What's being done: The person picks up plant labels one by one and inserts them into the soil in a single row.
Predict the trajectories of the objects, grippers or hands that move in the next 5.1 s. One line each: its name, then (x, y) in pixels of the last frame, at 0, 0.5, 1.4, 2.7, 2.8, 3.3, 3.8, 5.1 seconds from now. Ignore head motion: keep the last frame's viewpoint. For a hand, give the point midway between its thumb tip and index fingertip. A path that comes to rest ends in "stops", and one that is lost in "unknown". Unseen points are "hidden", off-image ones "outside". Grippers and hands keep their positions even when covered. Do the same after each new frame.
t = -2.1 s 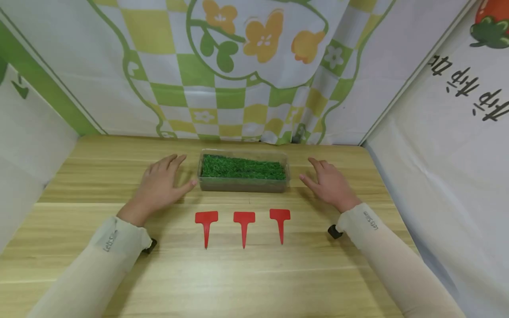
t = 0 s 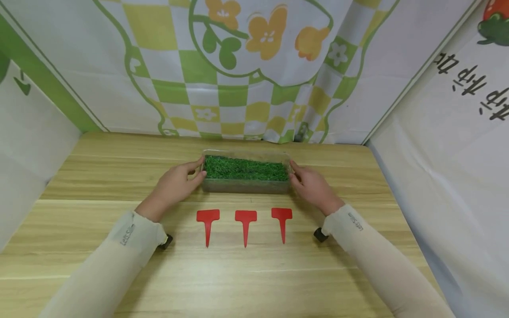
right hand: (282, 167) (282, 170) (281, 172) (285, 192) (282, 198) (267, 221) stops

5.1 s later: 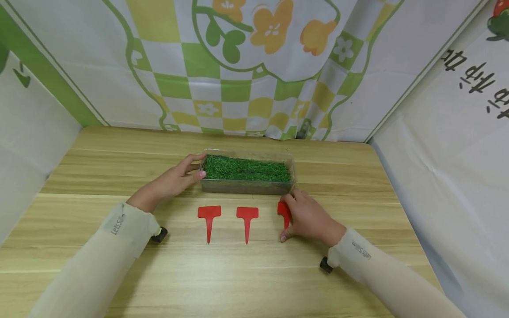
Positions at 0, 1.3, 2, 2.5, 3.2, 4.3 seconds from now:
red T-shaped plant label: (285, 214) (298, 175) (284, 163) (281, 165) stops
right hand: (272, 218) (286, 171) (274, 158) (271, 161) (267, 165) (267, 174)

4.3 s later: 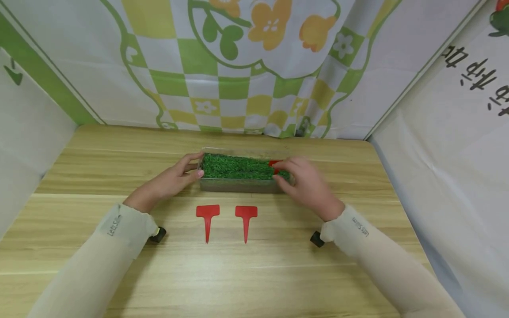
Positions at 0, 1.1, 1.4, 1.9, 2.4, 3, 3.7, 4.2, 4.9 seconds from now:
red T-shaped plant label: (246, 217) (246, 217) (246, 217) (246, 217) (245, 216) (245, 216) (246, 210) (256, 173) (257, 159)
right hand: (266, 173) (232, 223) (230, 224) (231, 224) (232, 219) (236, 212) (238, 203) (250, 167) (250, 153)

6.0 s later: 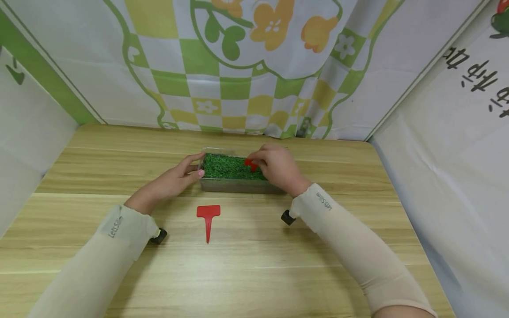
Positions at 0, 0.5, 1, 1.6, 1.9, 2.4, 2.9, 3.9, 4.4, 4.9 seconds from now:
right hand: (244, 161) (243, 161) (243, 159) (230, 190) (219, 205) (201, 220) (196, 223) (199, 212) (204, 207) (206, 202)

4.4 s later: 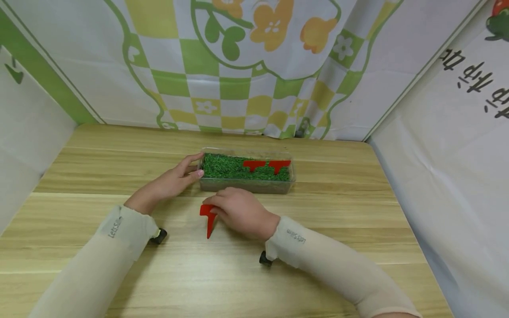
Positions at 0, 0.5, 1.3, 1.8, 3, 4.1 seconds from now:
red T-shaped plant label: (211, 216) (212, 209) (227, 161) (229, 158) (226, 164) (226, 164)
right hand: (203, 207) (206, 202) (220, 154) (221, 150) (217, 159) (219, 155)

